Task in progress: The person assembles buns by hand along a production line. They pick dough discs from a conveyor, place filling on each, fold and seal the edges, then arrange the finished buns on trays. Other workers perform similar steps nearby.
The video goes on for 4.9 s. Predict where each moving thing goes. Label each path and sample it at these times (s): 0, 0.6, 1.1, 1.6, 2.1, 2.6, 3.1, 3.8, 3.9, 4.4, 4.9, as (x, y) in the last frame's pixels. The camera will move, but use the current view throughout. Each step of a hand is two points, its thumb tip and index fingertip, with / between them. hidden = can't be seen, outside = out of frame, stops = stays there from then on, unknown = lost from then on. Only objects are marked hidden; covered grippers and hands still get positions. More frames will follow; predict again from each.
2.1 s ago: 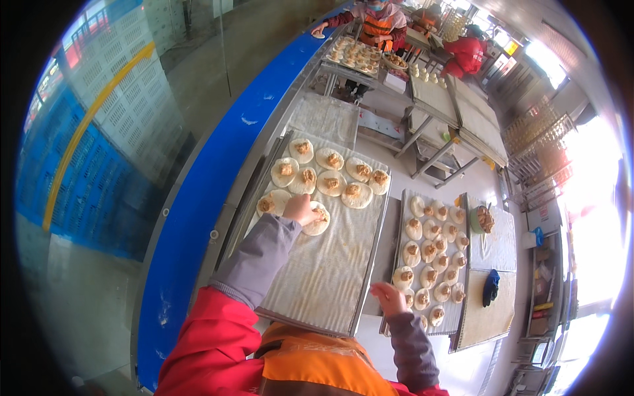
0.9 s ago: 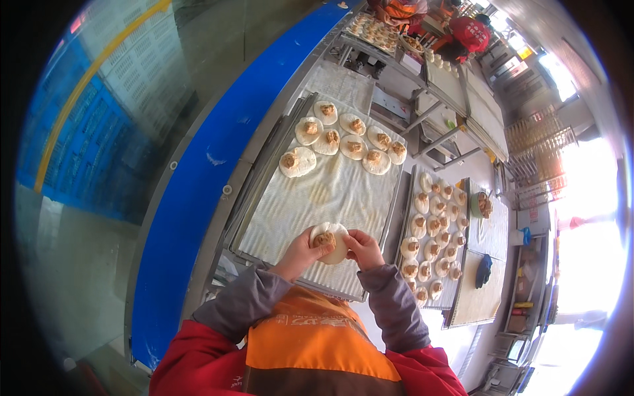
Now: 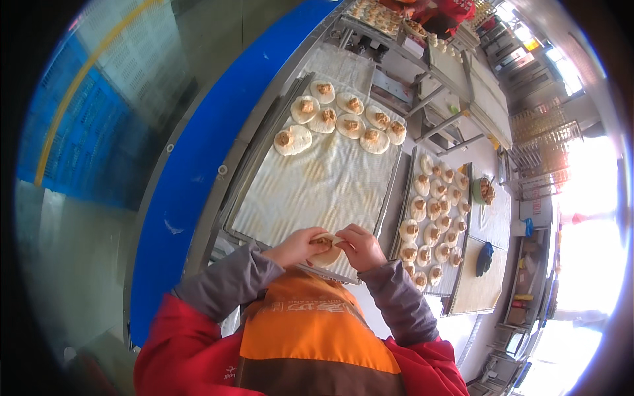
filled dough bun: (324, 248) (336, 239) (330, 227) (320, 223) (316, 228) (312, 226) (292, 215) (222, 224) (221, 227) (214, 237) (277, 210)
dough disc with filling: outside outside outside outside outside outside outside (212, 138) (202, 144) (166, 150) (318, 145)
left hand: (330, 249)/(333, 241) (343, 237)/(344, 227) (330, 222)/(337, 209) (318, 217)/(326, 215) (312, 194)/(323, 209) (305, 194)/(320, 212) (271, 188)/(293, 196) (196, 209)/(212, 209) (198, 211)/(212, 211) (201, 221)/(219, 226) (260, 186)/(281, 195)
right hand: (337, 244)/(337, 232) (353, 235)/(354, 229) (340, 228)/(342, 217) (319, 215)/(318, 205) (321, 216)/(321, 208) (318, 220)/(318, 210) (288, 205)/(288, 197) (221, 134)/(224, 134) (218, 144)/(219, 142) (195, 211)/(190, 195) (325, 157)/(330, 138)

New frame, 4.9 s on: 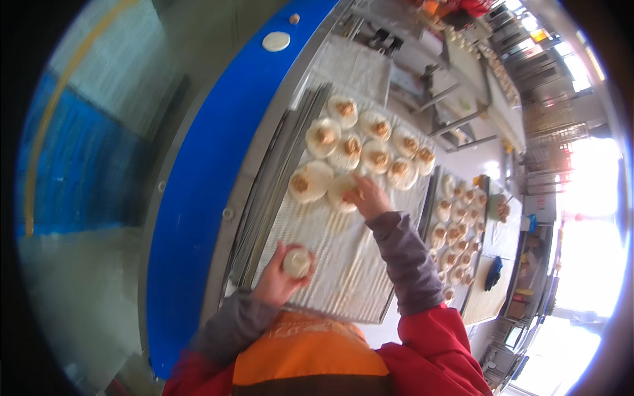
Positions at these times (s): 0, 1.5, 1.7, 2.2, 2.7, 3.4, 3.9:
filled dough bun: (296, 262) hidden hidden (414, 194) stops
round dough disc: (275, 42) (201, 165) (190, 190) (168, 254) (160, 294) (158, 339) (250, 282)
lump of brown filling: (294, 19) (294, 19) (250, 71) (171, 245) (158, 296) (196, 290) (239, 282)
dough disc with filling: hidden (287, 19) (287, 19) (287, 19) (259, 80) (225, 146) (340, 220)
left hand: (277, 242)/(302, 253) (207, 164)/(195, 151) (198, 189)/(186, 182) (176, 234)/(177, 237) (181, 300)/(171, 296) (169, 342)/(161, 332) (235, 288)/(241, 263)
right hand: (347, 196)/(353, 173) (259, 142)/(253, 120) (222, 144)/(218, 130) (187, 249)/(182, 239) (260, 89)/(253, 74) (225, 150)/(234, 136) (335, 232)/(330, 208)

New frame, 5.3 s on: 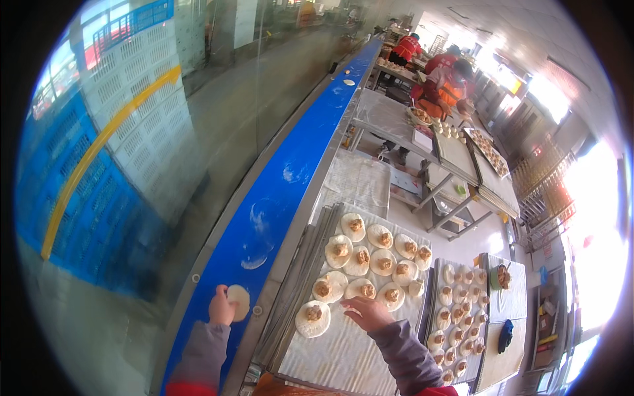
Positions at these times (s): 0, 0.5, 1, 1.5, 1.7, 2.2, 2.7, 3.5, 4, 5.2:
plain dough disc: (236, 302) (345, 349) (470, 371) (497, 311) (486, 308) hidden hidden hidden hidden hidden
round dough piece: (349, 82) (349, 82) (349, 82) (349, 82) (349, 82) (349, 82) (349, 82) (285, 194) (268, 215) (332, 341)
lump of brown filling: (348, 72) (348, 72) (348, 72) (348, 72) (348, 72) (348, 72) (348, 72) (348, 72) (348, 72) (314, 340)
left hand: (237, 299)/(227, 291) (297, 333)/(292, 326) (380, 360)/(380, 361) (317, 347)/(315, 342) (295, 351)/(292, 343) (285, 292)/(288, 292) (271, 221)/(272, 224) (284, 189)/(274, 187) (263, 199)/(265, 196) (343, 337)/(343, 331)
right hand: (347, 313)/(344, 303) (307, 336)/(304, 325) (442, 370)/(438, 370) (498, 310)/(494, 308) (486, 311)/(485, 311) (493, 309)/(492, 306) (442, 328)/(439, 325) (429, 370)/(424, 366) (419, 369)/(418, 365) (376, 342)/(370, 326)

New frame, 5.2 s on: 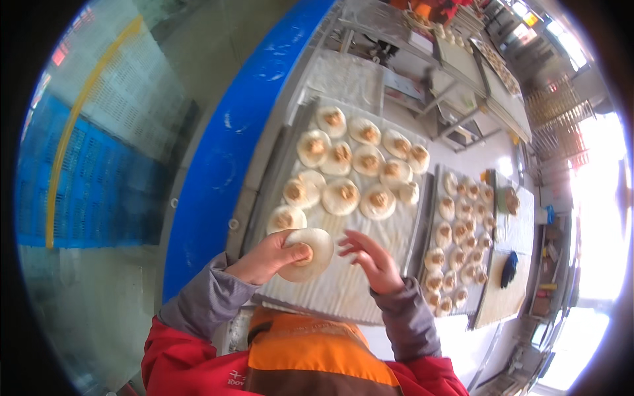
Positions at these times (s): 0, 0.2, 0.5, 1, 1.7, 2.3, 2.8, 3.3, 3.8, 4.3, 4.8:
round dough piece: (306, 254) (339, 282) (359, 310) (365, 309) (360, 310) (363, 313) (364, 306) (364, 306) (367, 315) (363, 318) (353, 314)
lump of brown filling: (302, 254) (323, 273) (329, 298) (340, 295) (341, 293) (344, 288) (347, 284) (347, 284) hidden hidden hidden
left hand: (310, 249)/(316, 243) (345, 286)/(341, 267) (353, 303)/(358, 299) (359, 307)/(360, 294) (357, 304)/(359, 289) (358, 303)/(363, 294) (359, 300)/(362, 282) (356, 284)/(363, 286) (363, 285)/(366, 292) (355, 283)/(366, 292) (355, 295)/(359, 297)
right hand: (355, 257)/(349, 237) (352, 273)/(350, 266) (364, 299)/(361, 293) (369, 302)/(371, 295) (367, 301)/(367, 293) (367, 307)/(369, 301) (372, 303)/(374, 296) (368, 299)/(369, 295) (367, 307)/(368, 299) (366, 310)/(369, 306) (362, 304)/(364, 303)

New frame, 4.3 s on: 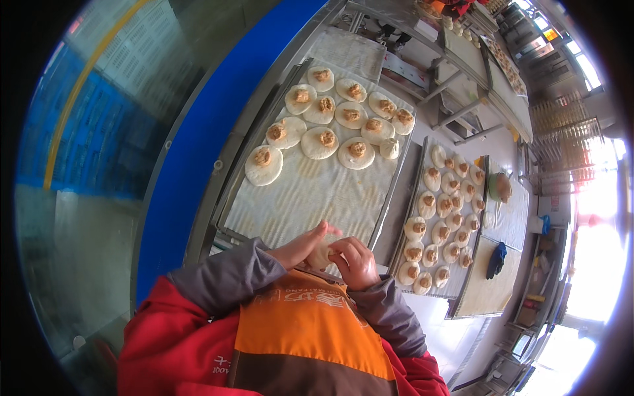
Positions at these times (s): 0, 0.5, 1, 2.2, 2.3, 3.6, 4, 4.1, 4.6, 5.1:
filled dough bun: (389, 148) (389, 148) (389, 148) (389, 148) (391, 149) (372, 219) (357, 231) (356, 234) (344, 245) (334, 256)
round dough piece: (322, 253) (313, 247) (315, 250) (348, 266) stops
left hand: (323, 223)/(335, 240) (321, 235)/(327, 243) (323, 219)/(329, 252) (370, 190)/(369, 184) (389, 160)/(386, 149) (374, 231)/(391, 203) (368, 234)/(369, 227) (368, 229)/(367, 230) (359, 223)/(359, 239) (352, 227)/(343, 260)
right hand: (331, 257)/(335, 250) (328, 250)/(330, 247) (329, 253)/(331, 249) (339, 278)/(348, 254) (347, 274)/(361, 250) (380, 224)/(384, 217) (371, 240)/(374, 232) (368, 243)/(371, 234) (356, 253)/(358, 248) (342, 264)/(345, 258)

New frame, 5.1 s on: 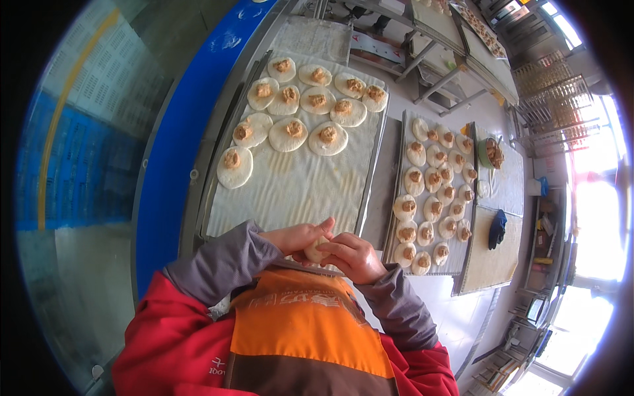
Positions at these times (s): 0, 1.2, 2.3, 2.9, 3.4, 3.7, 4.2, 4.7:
filled dough bun: (317, 249) (321, 257) (348, 220) (348, 220) (348, 220) (348, 220) (348, 220) hidden
dough disc with filling: hidden (231, 45) (182, 133) (259, 153) (362, 157) (357, 159) (355, 150) (355, 150)
dough disc with filling: hidden hidden (239, 15) (239, 15) (239, 15) (239, 15) (192, 156) (176, 206)
dough disc with filling: hidden hidden outside outside outside outside outside (172, 141)
left hand: (331, 217)/(329, 252) (312, 226)/(336, 238) (189, 133)/(180, 136) (266, 170)/(267, 147) (341, 176)/(346, 153) (211, 143)/(212, 131) (183, 153)/(179, 141) (171, 216)/(163, 191)
right hand: (325, 257)/(327, 251) (317, 271)/(319, 242) (360, 190)/(358, 173) (292, 164)/(288, 150) (367, 155)/(368, 147) (363, 150)/(366, 138) (370, 170)/(372, 147) (184, 131)/(181, 123)

